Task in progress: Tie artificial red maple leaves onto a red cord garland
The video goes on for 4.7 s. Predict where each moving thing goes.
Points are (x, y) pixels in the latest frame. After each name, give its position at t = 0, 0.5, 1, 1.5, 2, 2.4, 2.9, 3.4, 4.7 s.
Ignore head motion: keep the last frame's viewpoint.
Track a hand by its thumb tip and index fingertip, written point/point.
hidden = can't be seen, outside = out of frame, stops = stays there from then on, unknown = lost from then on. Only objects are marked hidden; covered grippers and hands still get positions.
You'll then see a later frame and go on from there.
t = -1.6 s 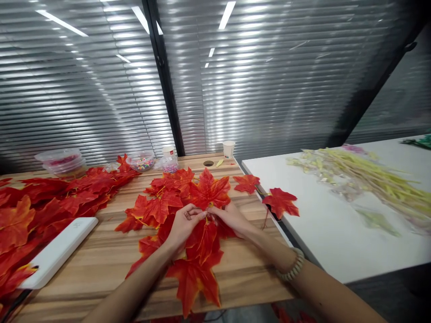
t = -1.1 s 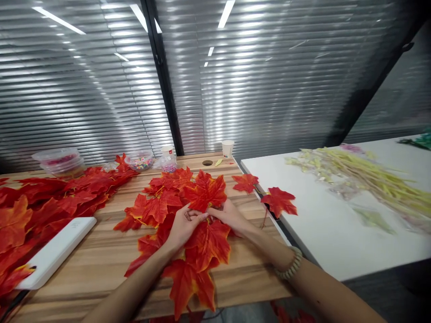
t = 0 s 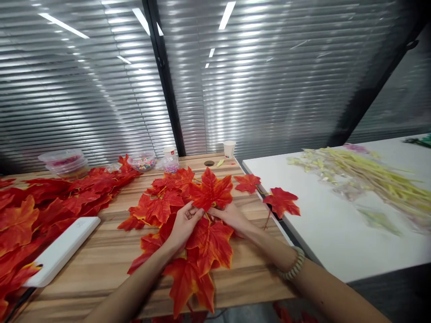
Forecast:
right hand: (206, 209)/(208, 207) (207, 216)/(205, 206) (205, 215)/(203, 207) (206, 213)/(206, 205) (208, 211)/(207, 210) (208, 212)/(208, 210) (207, 212)/(213, 218) (207, 209)/(210, 212) (207, 209)/(207, 210)

